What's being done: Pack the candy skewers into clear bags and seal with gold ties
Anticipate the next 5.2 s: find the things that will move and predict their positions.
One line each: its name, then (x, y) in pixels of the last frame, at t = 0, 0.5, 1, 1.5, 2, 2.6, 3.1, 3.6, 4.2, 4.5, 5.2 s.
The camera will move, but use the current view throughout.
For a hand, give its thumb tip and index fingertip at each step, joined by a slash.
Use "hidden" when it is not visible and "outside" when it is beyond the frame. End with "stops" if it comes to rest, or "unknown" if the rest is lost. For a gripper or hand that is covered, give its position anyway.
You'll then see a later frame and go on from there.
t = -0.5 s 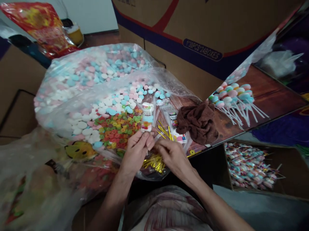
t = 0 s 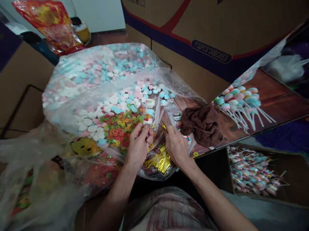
candy skewer in clear bag: (149, 116) (175, 122) (179, 120) (186, 122) (181, 119) (187, 120) (190, 118) (211, 127) hidden hidden hidden
gold twist tie: (164, 128) (165, 130) (169, 128) (177, 132) (180, 131) (188, 133) (195, 133) (212, 146) hidden hidden hidden
left hand: (152, 125)/(150, 128) (169, 130)/(165, 131) (175, 129)/(169, 134) (179, 131)/(178, 134) (180, 130)/(175, 129) (185, 128)/(184, 131) unknown
right hand: (170, 133)/(165, 134) (171, 133)/(171, 137) (176, 133)/(176, 136) (181, 134)/(181, 135) (186, 135)/(179, 132) (187, 136)/(184, 137) (198, 135)/(194, 136) (218, 152)/(209, 153) (236, 151)/(231, 149) (190, 137)/(185, 137) (186, 132)/(187, 126)

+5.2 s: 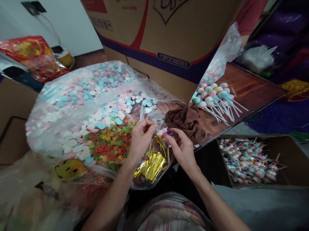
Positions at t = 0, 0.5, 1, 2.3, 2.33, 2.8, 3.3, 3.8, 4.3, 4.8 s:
small clear printed bag: (159, 127) (159, 127) (159, 131) (156, 126) (156, 126) (154, 125) (153, 126) (154, 127) (155, 130) (156, 132)
pastel candy skewer: hidden hidden hidden hidden hidden (186, 124) (179, 132) (172, 134) (168, 135) (161, 136)
left hand: (157, 124)/(155, 128) (157, 130)/(162, 136) (154, 127)/(156, 130) (144, 122)/(143, 124) (143, 122)/(143, 124) (143, 121)/(144, 123) (143, 121)/(143, 125) (148, 123)/(148, 122) (146, 124)/(145, 123) (152, 124)/(154, 126)
right hand: (167, 136)/(169, 130) (169, 133)/(169, 137) (171, 133)/(176, 145) (222, 96)/(221, 98) (224, 96)/(222, 98) (207, 136)/(204, 136) (202, 143)/(198, 143) (192, 143)/(189, 146) (187, 143)/(185, 148) (176, 146)/(175, 149)

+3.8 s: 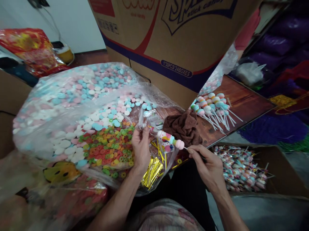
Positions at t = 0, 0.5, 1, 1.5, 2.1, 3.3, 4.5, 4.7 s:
pastel candy skewer: (171, 140) (167, 140) (160, 141) (159, 141) (156, 134) (155, 134) (154, 139) (154, 138)
left hand: (148, 127)/(148, 126) (146, 128)/(145, 127) (152, 128)/(154, 130) (150, 127)/(154, 132) (156, 128)/(158, 132) (151, 127)/(158, 130) (146, 126)/(152, 130) (149, 127)/(154, 132)
right hand: (191, 150)/(188, 152) (186, 149)/(184, 155) (175, 152)/(173, 155) (173, 152)/(171, 157) (167, 149)/(163, 148) (167, 152)/(162, 146) (166, 150)/(162, 150) (164, 148)/(160, 147)

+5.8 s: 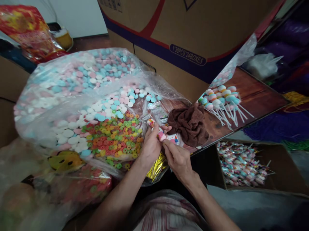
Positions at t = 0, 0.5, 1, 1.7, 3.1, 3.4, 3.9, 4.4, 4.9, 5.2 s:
small clear printed bag: (154, 126) (154, 126) (155, 126) (154, 125) (163, 120) (164, 120) (163, 120) (165, 119) (162, 120) (161, 120)
pastel candy skewer: (156, 129) (157, 130) (158, 129) (156, 127) (166, 123) (166, 123) (166, 124) (167, 122) (164, 123) (162, 122)
left hand: (157, 121)/(162, 127) (154, 119)/(159, 123) (160, 122)/(166, 128) (165, 124)/(165, 128) (167, 126)/(166, 129) (168, 127)/(167, 129) (169, 132)/(166, 132) (173, 133)/(170, 135) (167, 124)/(167, 126) (167, 125)/(167, 127)
right hand: (167, 146)/(162, 140) (168, 146)/(164, 136) (170, 143)/(166, 135) (168, 144)/(167, 149) (173, 140)/(168, 136) (173, 142)/(168, 136) (177, 139)/(172, 135) (176, 139)/(172, 135) (172, 141)/(168, 135) (172, 142)/(169, 131)

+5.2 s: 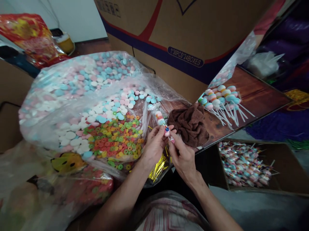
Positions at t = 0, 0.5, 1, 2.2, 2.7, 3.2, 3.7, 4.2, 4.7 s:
left hand: (167, 125)/(167, 127) (166, 126)/(168, 129) (167, 126)/(172, 128) (165, 123)/(167, 128) (167, 126)/(171, 130) (173, 130)/(175, 131) (174, 130)/(174, 128) (177, 139)/(171, 148) (163, 128)/(167, 130)
right hand: (172, 142)/(169, 131) (169, 145)/(164, 134) (172, 142)/(171, 129) (169, 144)/(163, 134) (170, 144)/(163, 136) (172, 139)/(170, 141) (174, 145)/(172, 152) (177, 142)/(177, 150) (174, 143)/(173, 152)

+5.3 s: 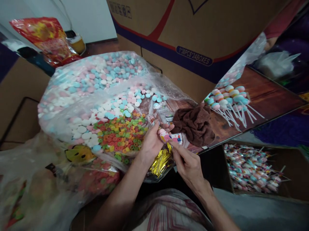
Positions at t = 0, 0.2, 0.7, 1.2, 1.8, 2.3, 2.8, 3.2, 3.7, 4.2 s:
small clear printed bag: (159, 128) (160, 129) (160, 128) (161, 128) (156, 122) (155, 122) (144, 127) (149, 120) (149, 122) (163, 123)
pastel candy skewer: (161, 131) (163, 132) (162, 131) (162, 131) (158, 124) (157, 123) (145, 129) (149, 121) (149, 124) (163, 124)
gold twist tie: hidden hidden hidden hidden hidden hidden hidden hidden (166, 123) (156, 136)
left hand: (158, 120)/(162, 124) (162, 121)/(166, 126) (160, 120)/(166, 126) (165, 122)/(166, 127) (166, 125)/(167, 126) (169, 130)/(175, 129) (150, 141)/(155, 136) (153, 135)/(156, 139) (149, 135)/(149, 139) (158, 135)/(155, 134)
right hand: (175, 151)/(168, 141) (173, 150)/(167, 139) (172, 145)/(166, 139) (171, 144)/(165, 140) (174, 146)/(169, 146) (170, 139)/(167, 145) (152, 146)/(150, 157) (165, 143)/(160, 145) (168, 131)/(163, 132) (161, 140)/(161, 142)

